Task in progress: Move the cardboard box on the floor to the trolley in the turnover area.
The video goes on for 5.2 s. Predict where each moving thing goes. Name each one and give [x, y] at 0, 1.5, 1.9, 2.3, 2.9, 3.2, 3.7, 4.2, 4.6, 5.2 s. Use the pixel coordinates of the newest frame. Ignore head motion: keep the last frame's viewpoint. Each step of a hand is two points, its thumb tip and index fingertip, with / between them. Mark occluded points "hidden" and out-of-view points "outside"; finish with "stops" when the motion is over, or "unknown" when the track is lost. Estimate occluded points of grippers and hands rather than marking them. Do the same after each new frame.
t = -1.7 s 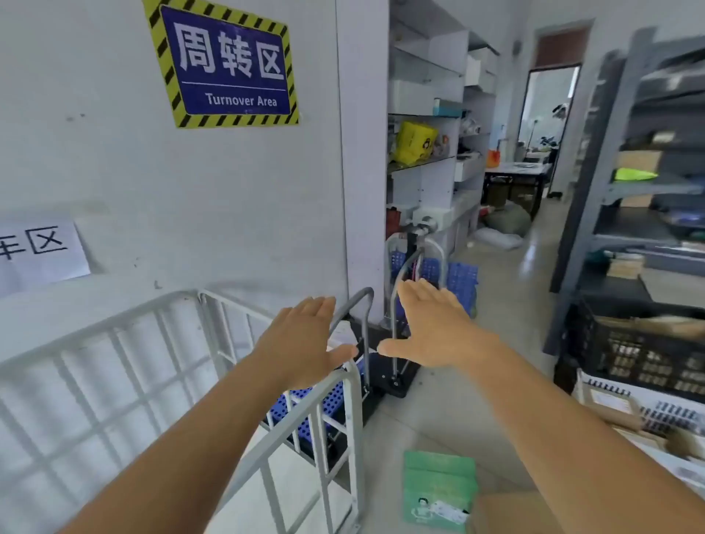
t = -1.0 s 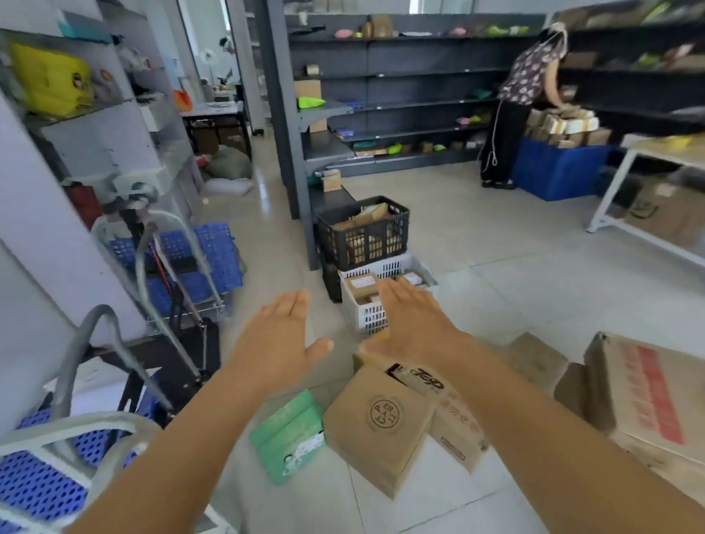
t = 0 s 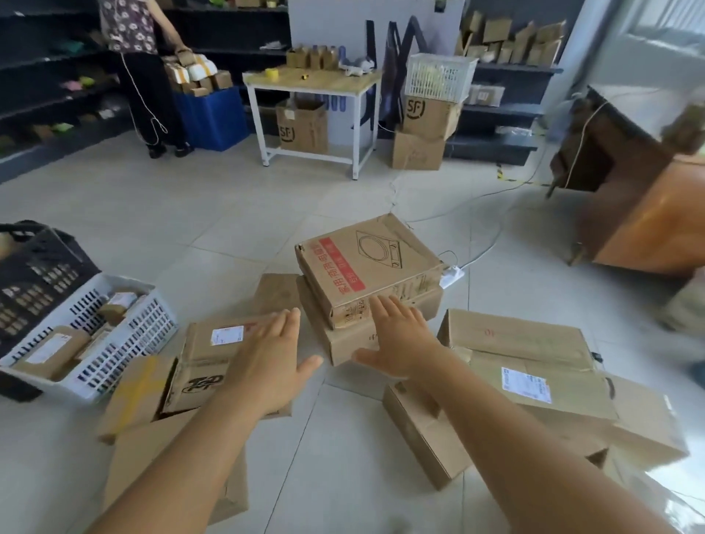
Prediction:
cardboard box with red 40 and green print: [527, 366] [527, 366] [521, 356] [520, 360] [540, 332] [565, 314] [668, 330] outside hidden hidden
left hand: [322, 344]/[295, 294] [483, 331]/[468, 308] [474, 356]/[448, 332] [470, 362]/[442, 336] [482, 325]/[456, 296] [497, 294]/[475, 261] [569, 279]/[546, 232] outside outside unknown
right hand: [349, 348]/[370, 286] [569, 362]/[599, 347] [569, 380]/[595, 369] [564, 376]/[591, 367] [595, 359]/[632, 355] [628, 351]/[678, 357] outside unknown

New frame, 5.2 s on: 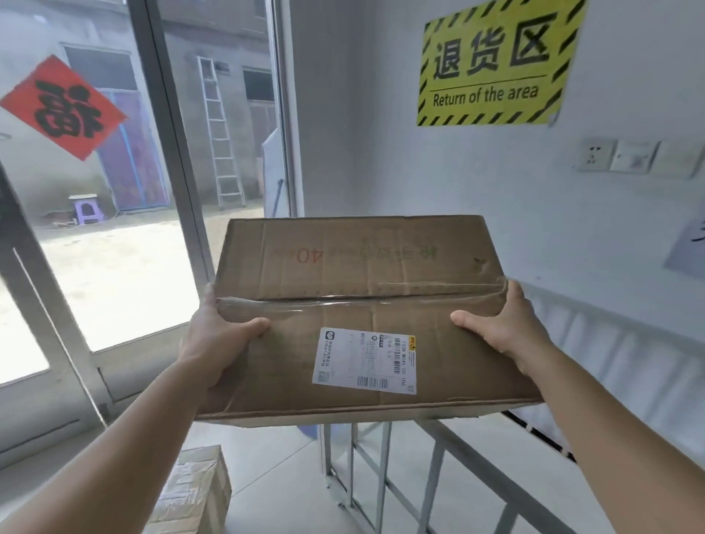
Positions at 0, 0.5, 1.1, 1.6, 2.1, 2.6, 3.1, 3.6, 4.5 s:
cardboard box with red 40 and green print: [358, 308] [459, 282] [488, 314] [481, 346] [477, 382] [471, 416] [479, 410] stops
left hand: [267, 318]/[225, 287] [398, 269]/[370, 243] [435, 288]/[416, 269] [437, 311]/[426, 296] [437, 345]/[428, 333] [437, 376]/[429, 361] [441, 376]/[434, 359] [450, 370]/[449, 353] [422, 300]/[416, 277]
right hand: [450, 312]/[500, 283] [535, 293]/[588, 284] [543, 321]/[590, 320] [524, 355]/[562, 360] [514, 395]/[543, 399] [505, 430]/[525, 433] [511, 423]/[533, 423] [494, 397]/[520, 387] [446, 313]/[460, 288]

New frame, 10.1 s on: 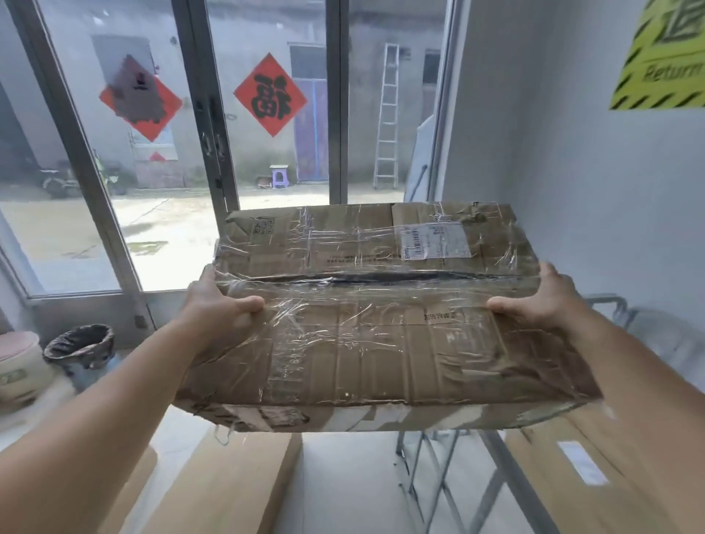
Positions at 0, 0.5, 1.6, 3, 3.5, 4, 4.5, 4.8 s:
worn, heavily taped cardboard box: [380, 303] [560, 391] outside outside outside outside stops
left hand: [262, 301]/[230, 282] [409, 333]/[376, 295] outside outside outside outside outside outside
right hand: [483, 302]/[534, 265] outside outside outside outside outside outside outside

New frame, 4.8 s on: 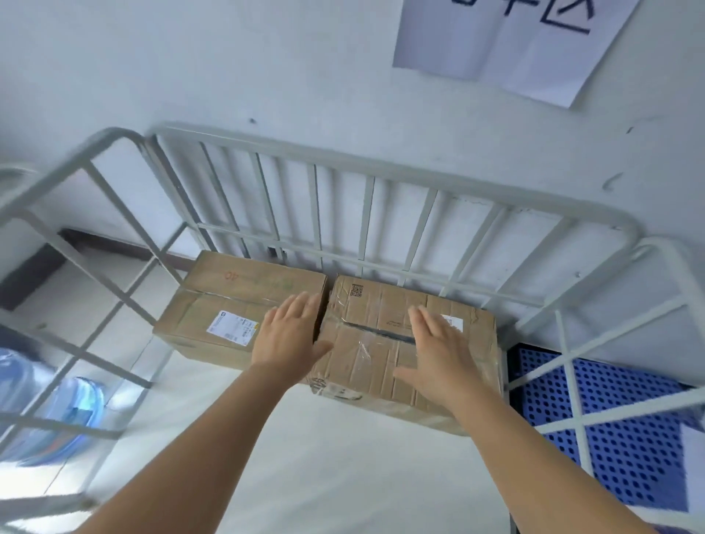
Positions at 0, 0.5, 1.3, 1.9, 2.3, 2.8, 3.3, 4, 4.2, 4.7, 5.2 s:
left hand: [332, 334]/[316, 284] [86, 499]/outside unknown
right hand: [391, 361]/[413, 298] [192, 454]/[188, 338] unknown

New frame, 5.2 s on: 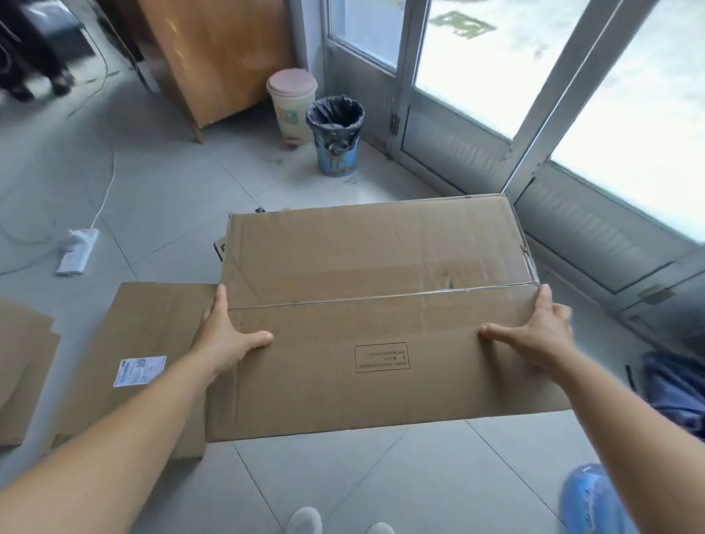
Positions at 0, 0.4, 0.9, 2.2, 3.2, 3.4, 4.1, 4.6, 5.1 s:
plain cardboard box with small rectangular stamp: [380, 308] [406, 281] [560, 250] hidden hidden hidden outside outside outside
left hand: [272, 332]/[218, 281] [261, 282]/[205, 208] [265, 151]/[217, 6] unknown
right hand: [477, 324]/[545, 284] [556, 323]/[681, 286] unknown

